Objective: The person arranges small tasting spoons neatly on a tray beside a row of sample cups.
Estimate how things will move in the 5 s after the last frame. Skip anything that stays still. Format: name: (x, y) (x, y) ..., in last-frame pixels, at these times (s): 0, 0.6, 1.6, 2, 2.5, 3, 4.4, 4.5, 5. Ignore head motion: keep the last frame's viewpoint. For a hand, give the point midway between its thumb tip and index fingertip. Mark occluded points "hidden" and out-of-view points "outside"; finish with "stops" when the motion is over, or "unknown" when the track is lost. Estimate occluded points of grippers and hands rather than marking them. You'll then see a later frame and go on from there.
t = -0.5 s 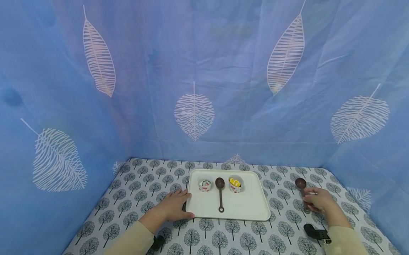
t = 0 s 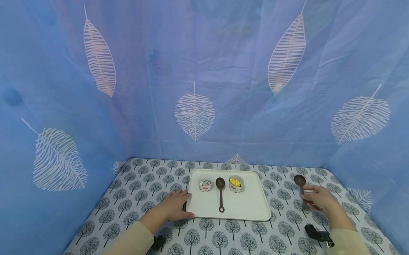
brown tasting spoon: (302, 191) (300, 186) (289, 184) (286, 185) (280, 190) (271, 191) (255, 193) stops
right hand: (308, 191) (305, 188) (294, 186) (290, 188) (285, 192) (277, 193) (260, 195) stops

